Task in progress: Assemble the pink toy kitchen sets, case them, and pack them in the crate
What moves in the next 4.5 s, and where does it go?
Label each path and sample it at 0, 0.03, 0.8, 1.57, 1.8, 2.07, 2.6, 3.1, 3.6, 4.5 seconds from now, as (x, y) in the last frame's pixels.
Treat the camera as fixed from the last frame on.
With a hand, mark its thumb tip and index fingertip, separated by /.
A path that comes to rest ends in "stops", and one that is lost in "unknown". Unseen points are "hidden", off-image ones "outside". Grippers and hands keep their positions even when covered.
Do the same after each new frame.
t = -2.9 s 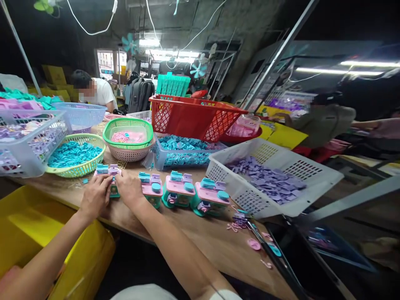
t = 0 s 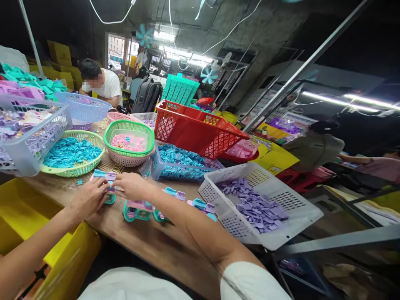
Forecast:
left hand: (107, 192)/(111, 191) (107, 191)/(111, 191) (143, 154)/(139, 155) (130, 152)/(129, 152) (128, 154)/(129, 153) (130, 149)/(129, 145) (136, 141)/(136, 140) (131, 139)/(128, 136) (125, 137)/(124, 132) (131, 140)/(132, 135)
right hand: (115, 188)/(114, 185) (117, 185)/(116, 182) (151, 140)/(154, 134) (144, 143)/(144, 143) (136, 154)/(135, 156) (132, 149)/(135, 149) (134, 140)/(136, 140) (132, 148)/(133, 151) (135, 153)/(129, 153) (128, 137)/(126, 138)

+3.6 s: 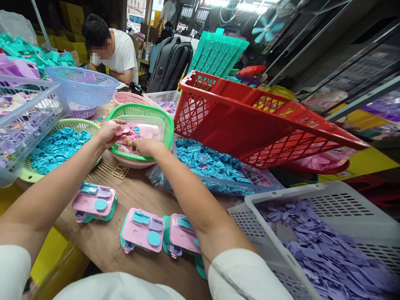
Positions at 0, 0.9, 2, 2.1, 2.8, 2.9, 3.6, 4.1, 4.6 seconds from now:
left hand: (126, 131)/(125, 124) (134, 137)/(136, 128) (131, 132)/(130, 125) (131, 132)/(130, 125) (131, 136)/(132, 130) (132, 137)/(131, 131) (132, 134)/(134, 127) (172, 288)/(196, 299) (194, 291)/(207, 271)
right hand: (140, 153)/(132, 151) (131, 130)/(128, 131) (138, 137)/(135, 138) (137, 138)/(135, 138) (135, 132)/(135, 134) (135, 131)/(135, 133) (134, 126)/(135, 127) outside outside

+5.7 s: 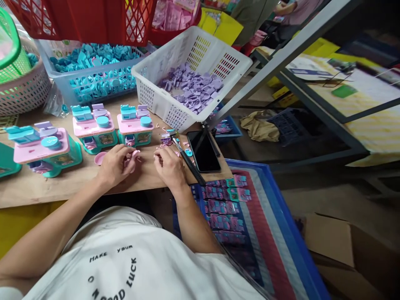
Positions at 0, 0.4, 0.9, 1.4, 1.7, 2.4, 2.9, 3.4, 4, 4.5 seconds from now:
pink toy sink bowl: (134, 156) (126, 152) (122, 151) (124, 152) (122, 151) (114, 153) (112, 152) (125, 127) (127, 126) (128, 126)
tiny pink toy faucet: hidden hidden hidden (144, 154) (140, 156) (117, 150) (116, 147) hidden hidden (128, 121)
left hand: (136, 157)/(137, 155) (127, 149)/(126, 150) (123, 149)/(121, 150) (123, 150)/(122, 151) (120, 149)/(119, 151) (116, 151)/(116, 156) (113, 151)/(113, 156) (118, 126)/(121, 130) (121, 132)/(124, 133) (133, 173)/(129, 165)
right hand: (156, 157)/(151, 159) (149, 153)/(145, 154) (147, 153)/(146, 157) (147, 153)/(144, 152) (141, 155)/(142, 158) (119, 152)/(118, 156) (114, 149)/(113, 154) (128, 133)/(126, 133) (128, 129)/(131, 133) (137, 160)/(135, 159)

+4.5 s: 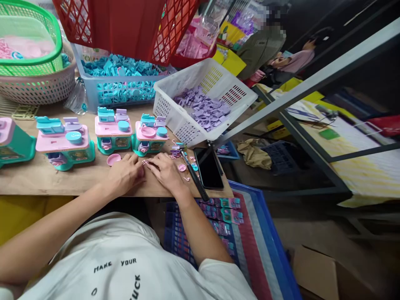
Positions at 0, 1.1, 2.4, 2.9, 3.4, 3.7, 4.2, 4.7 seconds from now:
pink toy sink bowl: (141, 172) (140, 164) (141, 160) (136, 158) (135, 157) (133, 154) (123, 152) (127, 157)
left hand: (142, 177)/(139, 168) (149, 160)/(145, 157) (141, 159)/(143, 159) (136, 160)/(140, 158) (137, 155)/(137, 156) (135, 150)/(131, 151) (127, 150)/(122, 150) (132, 152)/(128, 153)
right hand: (148, 164)/(146, 163) (163, 168)/(161, 170) (149, 160)/(146, 162) (143, 157)/(142, 161) (146, 160)/(143, 161) (140, 168)/(138, 172) (133, 172)/(129, 174) (139, 171)/(135, 170)

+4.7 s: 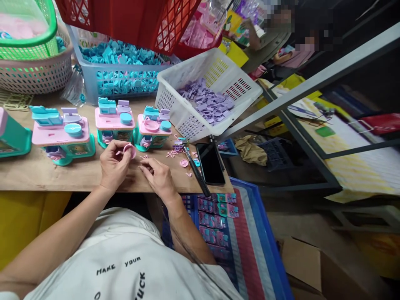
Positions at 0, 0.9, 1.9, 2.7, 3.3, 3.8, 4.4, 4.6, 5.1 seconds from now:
pink toy sink bowl: (129, 152) (132, 155) (136, 158) (139, 158) (108, 117) (105, 124) (107, 118) stops
tiny pink toy faucet: hidden (139, 170) (140, 154) (141, 154) hidden hidden hidden hidden hidden
left hand: (134, 147)/(130, 148) (136, 153)/(136, 154) (138, 157)/(139, 157) (138, 158)/(140, 160) (96, 118)/(101, 114) (90, 129)/(104, 125) (106, 149)/(115, 147) (112, 160)/(119, 158) (116, 156)/(116, 154)
right hand: (141, 166)/(137, 165) (142, 170)/(141, 173) (142, 156)/(142, 159) (142, 155)/(142, 160) (111, 126)/(110, 126) (105, 122)/(106, 126) (135, 151)/(131, 149) (144, 162)/(141, 161) (148, 160)/(144, 159)

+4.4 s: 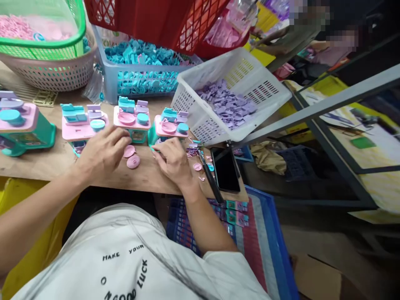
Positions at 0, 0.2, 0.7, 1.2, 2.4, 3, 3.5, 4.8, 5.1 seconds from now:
pink toy sink bowl: (129, 151) (129, 152) (129, 155) (137, 156) (146, 161) (145, 161) (144, 162) (140, 161) (102, 157)
tiny pink toy faucet: hidden hidden hidden (162, 161) (151, 156) (150, 158) (150, 159) (144, 157) hidden
left hand: (124, 149)/(132, 147) (127, 159)/(134, 158) (132, 156)/(131, 154) (144, 158)/(135, 158) (153, 159)/(143, 159) (146, 161)/(143, 161) (148, 160)/(144, 160) (143, 159)/(138, 160) (105, 154)/(102, 157)
right hand: (151, 152)/(146, 150) (158, 163)/(155, 162) (162, 162)/(158, 160) (162, 160)/(161, 161) (153, 158)/(156, 159) (150, 160)/(151, 164) (152, 161)/(151, 162) (145, 164)/(148, 160) (105, 168)/(101, 163)

